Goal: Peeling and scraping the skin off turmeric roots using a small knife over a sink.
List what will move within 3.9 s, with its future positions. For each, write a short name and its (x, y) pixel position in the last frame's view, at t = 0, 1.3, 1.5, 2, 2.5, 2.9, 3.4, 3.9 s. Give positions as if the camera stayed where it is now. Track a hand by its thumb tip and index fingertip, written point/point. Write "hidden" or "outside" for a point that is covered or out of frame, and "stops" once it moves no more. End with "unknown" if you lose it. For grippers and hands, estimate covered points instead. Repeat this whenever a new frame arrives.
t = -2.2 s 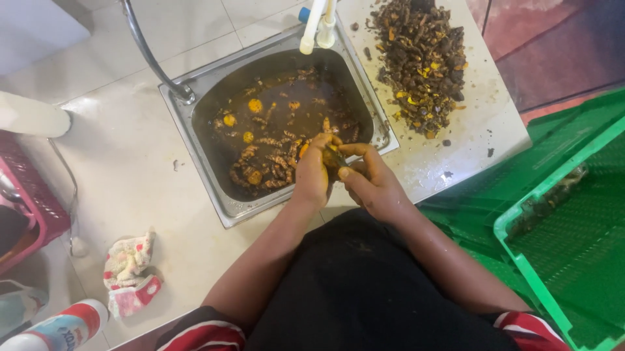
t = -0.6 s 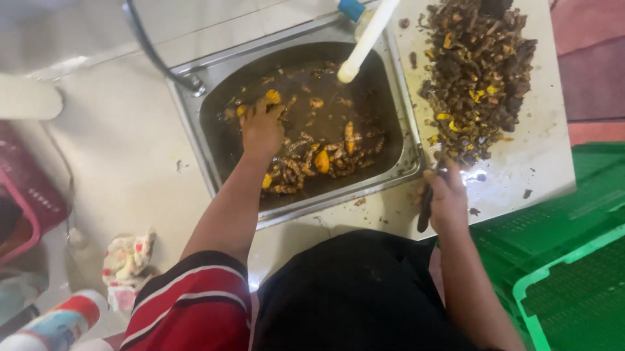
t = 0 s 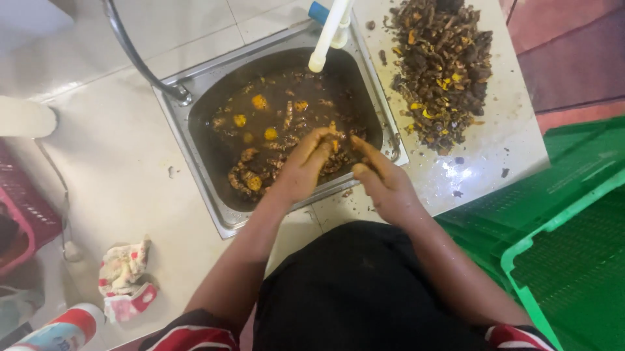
small dark-handled knife: (367, 164) (423, 191) (366, 186) (356, 187) (438, 176) (442, 157) (443, 158) (436, 169)
turmeric root: (330, 146) (316, 176) (323, 178) (332, 181) hidden hidden hidden hidden
left hand: (325, 147)/(339, 142) (311, 152)/(315, 151) (318, 159)/(324, 155) (329, 169)/(336, 167) (263, 124)/(257, 125) (318, 78)/(309, 73) (354, 135)/(338, 132) (283, 179)/(277, 144)
right hand: (359, 166)/(355, 141) (421, 158)/(425, 128) (362, 194)/(354, 154) (355, 188)/(344, 166) (454, 150)/(455, 141) (432, 157)/(430, 147) (437, 157)/(432, 149) (435, 158)/(432, 153)

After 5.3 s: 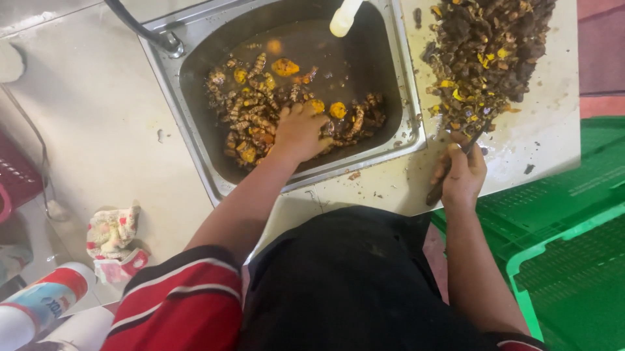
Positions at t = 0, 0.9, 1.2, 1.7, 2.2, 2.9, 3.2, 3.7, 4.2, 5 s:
small dark-handled knife: (453, 162) (347, 163) (348, 172) (365, 160) (422, 161) (368, 167) (361, 168) (363, 159) (452, 159) (377, 156)
turmeric root: hidden (328, 152) (329, 158) (340, 157) (340, 152) (342, 151) (341, 154) (344, 161) hidden hidden
left hand: (331, 141)/(326, 123) (334, 154)/(336, 122) (330, 159)/(331, 136) (339, 158)/(342, 138) (335, 147)/(344, 131) (340, 139)/(357, 140) (334, 135)/(356, 147) (344, 147)/(349, 148) (247, 96)/(215, 72) (351, 143)/(349, 130)
right hand: (454, 148)/(454, 136) (351, 176)/(347, 133) (350, 180)/(347, 134) (370, 166)/(358, 140) (412, 151)/(413, 135) (373, 168)/(359, 137) (364, 173)/(352, 137) (363, 163)/(359, 131) (460, 135)/(476, 110) (344, 159)/(361, 132)

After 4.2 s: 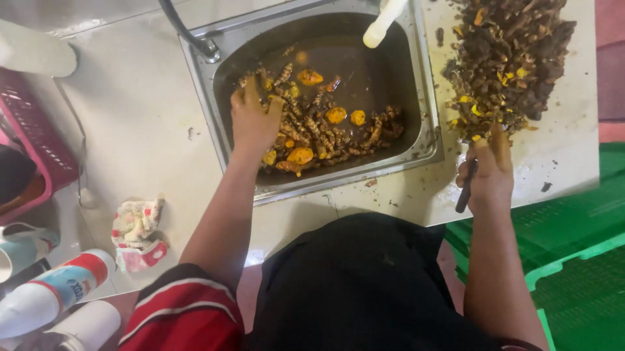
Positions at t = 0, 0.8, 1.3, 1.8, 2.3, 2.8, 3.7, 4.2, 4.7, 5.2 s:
small dark-handled knife: (472, 171) (398, 163) (510, 127) (425, 147) (394, 146) (360, 168) (379, 156) (423, 166) (372, 176) (374, 176)
knobby turmeric root: hidden hidden hidden hidden (320, 133) (349, 153) (367, 159) (366, 164) (358, 167) (357, 164)
left hand: (278, 98)/(249, 76) (374, 147)/(373, 136) (303, 105)/(314, 103) (323, 123)/(324, 105) (338, 141)/(330, 112) (345, 160)/(349, 132) (367, 166)/(367, 144) (361, 161)/(374, 144) (363, 158)/(378, 147) (353, 160)/(366, 148)
right hand: (481, 146)/(497, 124) (366, 164)/(383, 139) (481, 122)/(527, 96) (404, 145)/(412, 144) (394, 158)/(393, 139) (367, 179)/(365, 143) (382, 166)/(378, 150) (415, 172)/(419, 127) (376, 188)/(375, 161) (377, 188)/(375, 155)

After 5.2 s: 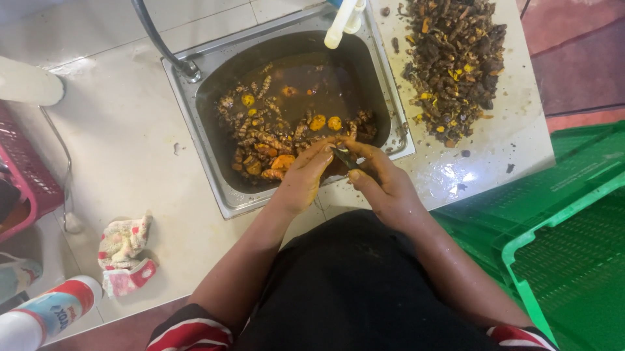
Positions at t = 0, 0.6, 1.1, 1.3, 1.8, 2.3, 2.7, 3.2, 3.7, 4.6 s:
small dark-handled knife: (350, 162) (355, 148) (429, 160) (360, 162) (349, 157) (354, 161) (360, 161) (400, 147) (350, 163) (432, 164)
knobby turmeric root: (335, 158) (347, 158) (336, 154) (341, 154) (340, 163) (343, 163) (347, 162) (344, 150) (339, 155) (344, 156)
left hand: (330, 154)/(341, 144) (348, 151)/(355, 137) (333, 145)/(342, 126) (338, 149)/(348, 131) (348, 155)/(352, 138) (342, 156)/(347, 142) (348, 159)/(356, 142) (343, 155)/(346, 131) (345, 158)/(348, 135) (345, 159)/(352, 134)
right hand: (352, 171)/(348, 144) (361, 158)/(355, 147) (423, 138)/(432, 102) (364, 172)/(369, 127) (348, 167)/(346, 149) (359, 170)/(351, 155) (365, 161)/(359, 151) (396, 157)/(399, 124) (355, 172)/(351, 146) (437, 126)/(447, 118)

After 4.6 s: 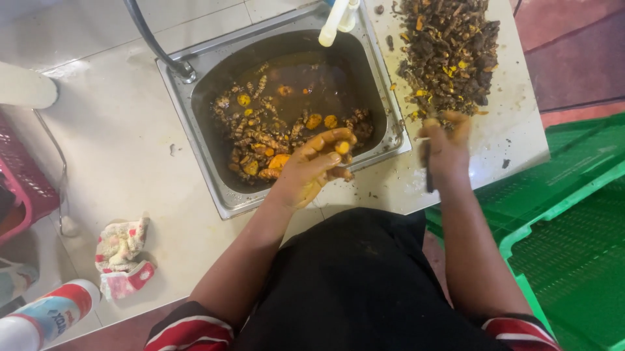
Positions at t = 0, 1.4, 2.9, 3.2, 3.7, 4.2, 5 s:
small dark-handled knife: (429, 161) (354, 161) (359, 160) (354, 161) (355, 158) (353, 160) (358, 157)
left hand: (342, 157)/(348, 131) (343, 152)/(345, 134) (344, 153)/(355, 130) (348, 155)/(354, 137) (346, 155)/(352, 137) (344, 150)/(350, 133) (353, 159)/(360, 144)
right hand: (432, 122)/(443, 115) (357, 171)/(356, 142) (364, 170)/(360, 139) (359, 173)/(355, 147) (358, 165)/(353, 149) (358, 173)/(356, 144) (364, 167)/(363, 155)

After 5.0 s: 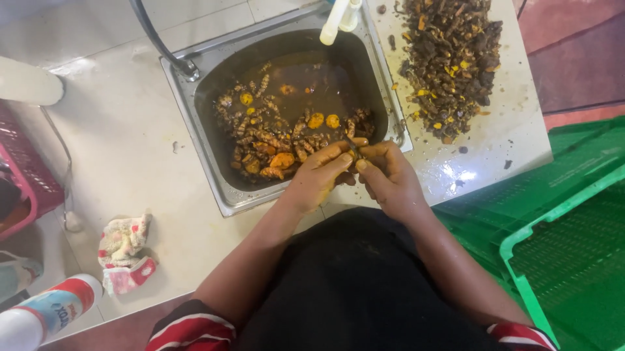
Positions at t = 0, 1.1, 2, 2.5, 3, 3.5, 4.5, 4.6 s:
small dark-handled knife: (357, 155) (404, 155) (349, 159) (430, 165) (351, 161) (429, 166) (355, 158) (357, 156)
knobby turmeric root: (350, 159) (339, 154) (337, 155) (339, 150) (339, 153) (342, 155) (344, 161) (346, 161)
left hand: (352, 157)/(360, 142) (333, 151)/(340, 133) (345, 160)/(344, 141) (334, 153)/(338, 134) (341, 153)/(345, 139) (335, 152)/(343, 140) (344, 152)/(345, 146) (345, 153)/(344, 147)
right hand: (364, 165)/(362, 153) (406, 132)/(412, 122) (351, 168)/(347, 149) (432, 132)/(444, 109) (355, 172)/(352, 147) (429, 132)/(434, 121) (359, 168)/(356, 144) (361, 164)/(358, 145)

